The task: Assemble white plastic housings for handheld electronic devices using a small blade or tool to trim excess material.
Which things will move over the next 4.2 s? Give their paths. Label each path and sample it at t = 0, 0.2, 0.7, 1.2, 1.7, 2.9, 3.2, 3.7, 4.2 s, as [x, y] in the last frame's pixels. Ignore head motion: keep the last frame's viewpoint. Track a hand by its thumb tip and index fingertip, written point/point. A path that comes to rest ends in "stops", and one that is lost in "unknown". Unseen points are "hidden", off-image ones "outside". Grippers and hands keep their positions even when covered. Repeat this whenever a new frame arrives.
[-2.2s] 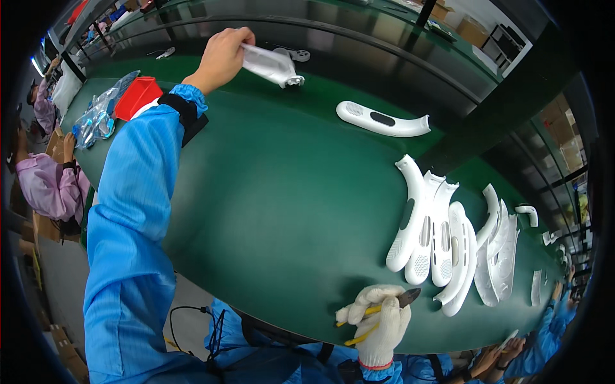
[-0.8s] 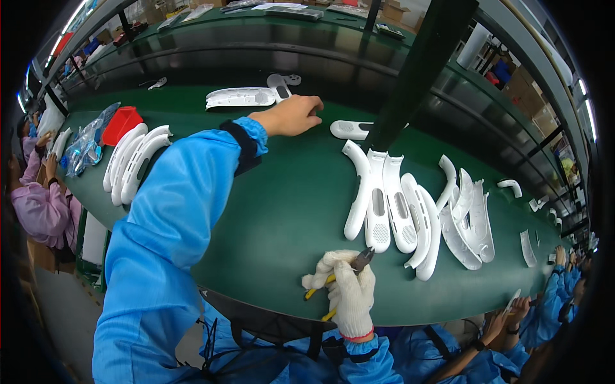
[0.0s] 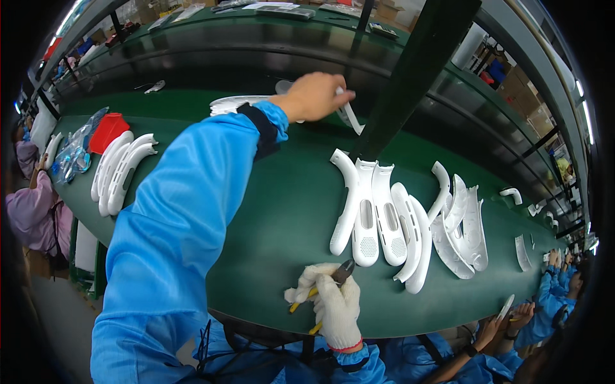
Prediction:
white curved housing with dark oval panel: [347, 111] [310, 94] [253, 278] [243, 297] [278, 303] [288, 329] stops
yellow-handled cutting pliers: [327, 287] [322, 286] [333, 293] [317, 308] [300, 304] [266, 305] [267, 312] [267, 297] [269, 297]
left hand: [351, 96]/[339, 92] [296, 44]/[280, 55] [275, 235]/[260, 233] [205, 312]/[214, 312] [264, 340]/[275, 332] [261, 315]/[298, 337] [264, 317]/[297, 338] [264, 317]/[300, 339] [264, 318]/[295, 343]
right hand: [324, 278]/[311, 276] [322, 274]/[307, 268] [344, 271]/[323, 268] [317, 293]/[305, 289] [299, 285]/[287, 285] [259, 283]/[255, 284] [261, 290]/[258, 288] [262, 273]/[258, 281] [264, 275]/[262, 277]

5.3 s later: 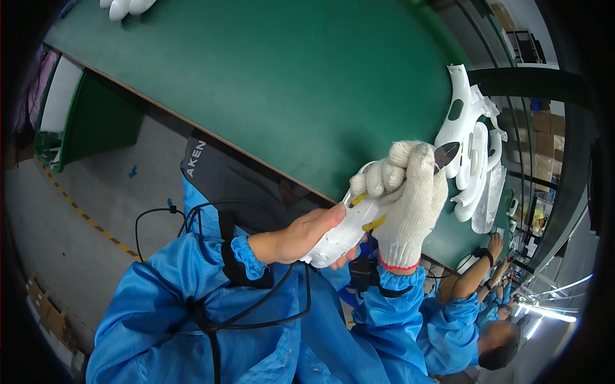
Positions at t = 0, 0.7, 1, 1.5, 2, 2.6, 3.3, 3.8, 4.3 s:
yellow-handled cutting pliers: [411, 178] [412, 183] [413, 191] [423, 188] [414, 195] [418, 190] [412, 188] [415, 184] [414, 184]
left hand: [339, 202]/[361, 238] [336, 202]/[359, 240] [336, 203]/[358, 240] [337, 202]/[365, 235] [337, 205]/[367, 230] [340, 213]/[363, 245] [339, 211]/[363, 243] [338, 212]/[363, 241] [341, 216]/[363, 248]
right hand: [426, 149]/[401, 154] [430, 158]/[402, 159] [419, 165]/[393, 163] [444, 160]/[417, 157] [436, 166]/[408, 163] [436, 162]/[411, 163] [426, 154]/[403, 157] [428, 149]/[405, 151] [427, 159]/[403, 158]

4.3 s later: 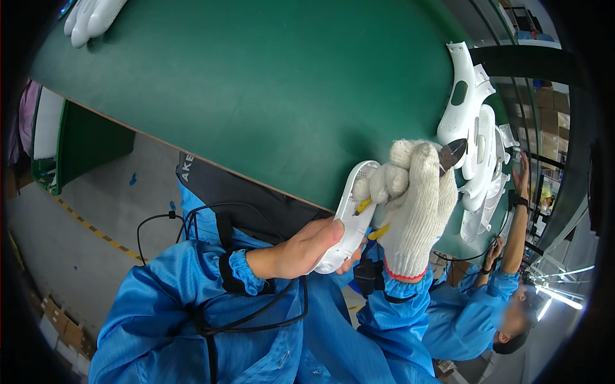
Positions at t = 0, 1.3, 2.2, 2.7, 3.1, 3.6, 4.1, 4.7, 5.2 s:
white curved housing with dark oval panel: [350, 221] [353, 211] [362, 182] [366, 186] [364, 185] [366, 188] [364, 187] [363, 190] [344, 182]
yellow-handled cutting pliers: [415, 181] [427, 170] [410, 196] [413, 187] [409, 192] [418, 191] [413, 189] [412, 195] [437, 161]
left hand: [337, 218]/[364, 248] [329, 244]/[337, 235] [344, 220]/[347, 228] [345, 219]/[348, 232] [345, 220]/[345, 232] [343, 215]/[346, 230] [342, 219]/[343, 232] [339, 216]/[339, 230] [297, 202]/[303, 206]
right hand: [428, 153]/[402, 152] [452, 138]/[422, 121] [436, 166]/[407, 150] [439, 151]/[408, 140] [435, 155]/[409, 143] [442, 157]/[414, 147] [433, 153]/[408, 146] [431, 163]/[409, 153] [458, 126]/[434, 122]

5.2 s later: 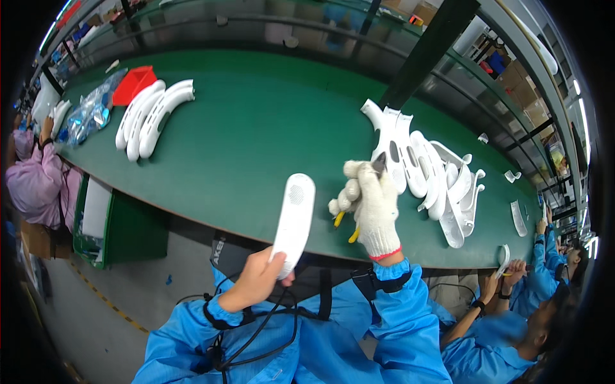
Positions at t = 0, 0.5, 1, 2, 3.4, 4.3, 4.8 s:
white curved housing with dark oval panel: [294, 224] [277, 115] [333, 74] [360, 91] [360, 91] hidden hidden
white curved housing with dark oval panel: [381, 136] [381, 136] [381, 136] [298, 205] [321, 261] [321, 265] [324, 268]
yellow-handled cutting pliers: [363, 194] [327, 169] [328, 169] [370, 161] [335, 216] [326, 213] [327, 215]
left hand: [283, 253]/[291, 259] [249, 130]/[252, 124] [300, 79]/[308, 66] [272, 245]/[268, 214] [309, 252]/[335, 273] [307, 244]/[340, 263] [308, 244]/[340, 267]
right hand: [364, 163]/[350, 170] [321, 147]/[310, 155] [318, 150]/[308, 157] [381, 125]/[359, 129] [331, 191]/[318, 189] [322, 190]/[313, 190] [320, 190]/[311, 194]

